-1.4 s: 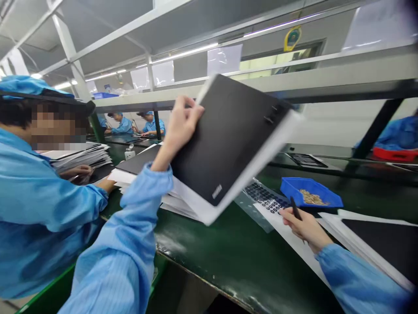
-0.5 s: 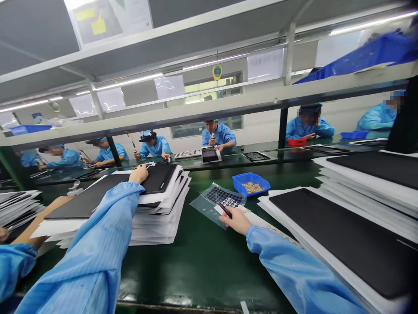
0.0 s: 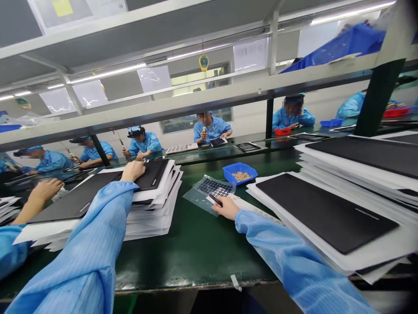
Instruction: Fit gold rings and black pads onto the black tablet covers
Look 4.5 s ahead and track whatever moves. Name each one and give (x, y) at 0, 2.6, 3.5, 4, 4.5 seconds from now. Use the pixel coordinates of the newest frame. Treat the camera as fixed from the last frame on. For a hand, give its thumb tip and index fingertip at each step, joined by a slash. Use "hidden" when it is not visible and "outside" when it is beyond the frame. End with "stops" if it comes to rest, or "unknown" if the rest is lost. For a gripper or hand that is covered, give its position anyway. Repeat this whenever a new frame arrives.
black tablet cover on foam sheet: (149, 174) (193, 169) stops
black tweezers: (216, 201) outside (375, 266) (382, 293) (311, 234)
black tablet cover on foam sheet: (323, 209) (323, 197) (310, 207) (205, 233) (196, 252)
left hand: (148, 166)/(144, 161) (304, 207)/(307, 242) (293, 203)/(297, 201) (201, 213)/(208, 209) (197, 220)/(191, 223)
right hand: (210, 204)/(211, 200) (383, 231)/(392, 259) (338, 245)/(334, 268) (341, 262)/(342, 288) (297, 215)/(285, 236)

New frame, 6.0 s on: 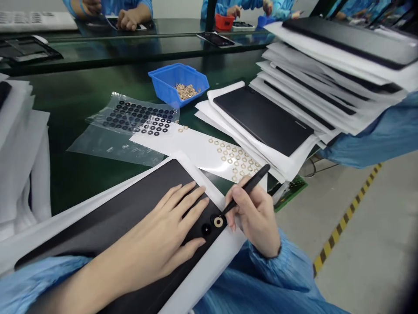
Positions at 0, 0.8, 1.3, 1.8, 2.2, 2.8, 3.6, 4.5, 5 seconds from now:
black tweezers: (246, 190) (246, 188) (247, 189) (258, 195) (259, 199) (257, 201) (272, 117) (115, 96) (105, 114)
black tablet cover on foam sheet: (124, 234) (129, 230) (130, 230) (131, 231) (128, 233) (122, 242) (116, 247) (130, 254) (130, 254)
gold ring: (218, 222) (216, 219) (216, 218) (218, 216) (217, 218) (216, 220) (214, 160) hidden hidden
left hand: (202, 236)/(213, 201) (196, 249)/(219, 233) (199, 247)/(218, 229) (207, 244)/(218, 221) (200, 235)/(207, 220) (201, 233)/(208, 218) (201, 236)/(207, 220) (92, 122)/(78, 115) (94, 122)/(88, 122)
right hand: (234, 185)/(235, 198) (230, 187)/(233, 198) (230, 189)/(233, 199) (242, 200)/(238, 201) (235, 205)/(237, 207) (236, 204)/(236, 206) (234, 119)/(233, 132) (113, 100)/(118, 96) (100, 124)/(102, 118)

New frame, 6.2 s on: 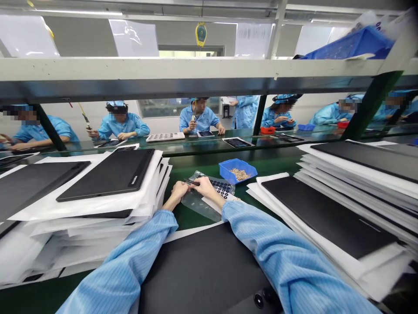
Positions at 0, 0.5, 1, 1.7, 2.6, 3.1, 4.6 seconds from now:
black tweezers: (195, 183) (201, 175) (224, 192) (278, 271) (314, 280) (304, 274) (233, 193)
black tablet cover on foam sheet: (202, 275) (202, 275) (202, 275) (198, 270) (194, 270) (192, 268) (198, 302)
small round black pad: hidden hidden hidden (268, 294) (268, 282) (267, 287) (265, 294)
right hand: (189, 185)/(190, 182) (193, 181)/(194, 179) (225, 211)/(227, 214) (275, 296)/(275, 299) (287, 271)/(283, 281) (276, 279)/(273, 277) (220, 202)/(224, 205)

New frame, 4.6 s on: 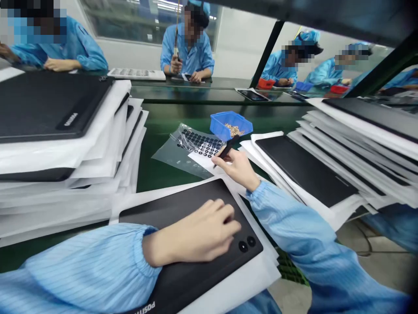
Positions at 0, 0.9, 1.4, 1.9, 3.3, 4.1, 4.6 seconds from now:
black tweezers: (227, 148) (248, 155) (257, 151) (285, 171) (281, 221) (280, 221) (285, 227)
black tablet cover on foam sheet: (183, 244) (209, 225) outside (22, 112) stops
black tablet cover on foam sheet: hidden hidden (196, 247) (196, 247) (203, 226) (200, 224) (201, 223)
left hand: (227, 233)/(231, 229) (199, 182)/(188, 192) unknown
right hand: (212, 158)/(215, 162) (235, 161)/(233, 167) (242, 154)/(242, 162) (284, 150)/(268, 174) (268, 217)/(265, 228) (268, 217)/(266, 228) (269, 225)/(266, 232)

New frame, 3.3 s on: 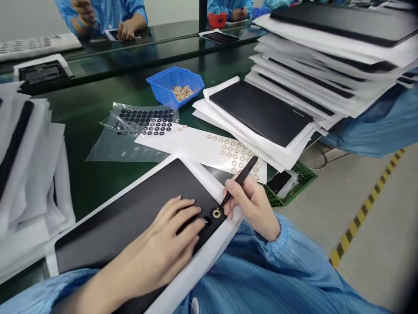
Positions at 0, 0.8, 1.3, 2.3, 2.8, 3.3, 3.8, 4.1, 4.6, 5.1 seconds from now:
black tweezers: (239, 181) (238, 180) (243, 185) (250, 195) (240, 34) (158, 57) (120, 121) (118, 123) (120, 126) (121, 101)
black tablet cover on foam sheet: (140, 229) (141, 225) (140, 224) (140, 226) (118, 255) (112, 274) stops
gold ring: (216, 213) (214, 213) (214, 212) (215, 212) (201, 93) hidden hidden hidden hidden hidden
left hand: (192, 230)/(207, 220) (200, 238)/(216, 226) (201, 238)/(217, 220) (202, 227)/(209, 212) (202, 232)/(209, 217) (109, 139)/(96, 133) (109, 131)/(105, 133) (117, 126)/(116, 129) (114, 125)/(111, 126) (111, 126)/(106, 126)
right hand: (225, 181)/(228, 192) (225, 181)/(228, 192) (228, 189)/(228, 196) (233, 200)/(231, 205) (214, 39)/(217, 55) (152, 68)/(154, 76) (114, 129)/(115, 123) (114, 129)/(114, 123) (114, 131)/(115, 126) (112, 117)/(119, 119)

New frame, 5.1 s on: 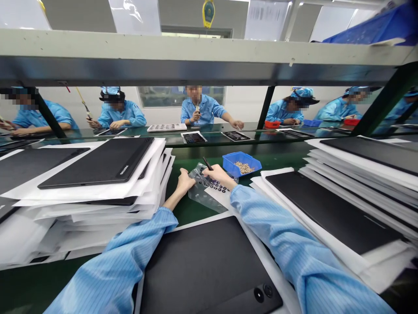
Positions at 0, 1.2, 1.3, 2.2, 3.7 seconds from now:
black tweezers: (208, 165) (285, 275) (284, 278) (316, 280) (286, 222)
black tablet cover on foam sheet: (204, 269) (207, 258) (206, 258) (207, 252) (208, 260)
small round black pad: hidden (268, 288) (268, 288) (269, 279) hidden
left hand: (194, 176)/(191, 174) (250, 272)/(251, 281) (250, 272)/(250, 282) (254, 293)/(272, 292) (255, 286)/(258, 296)
right hand: (200, 172)/(202, 173) (276, 295)/(278, 296) (277, 297)/(281, 299) (290, 269)/(287, 277) (258, 222)/(262, 229)

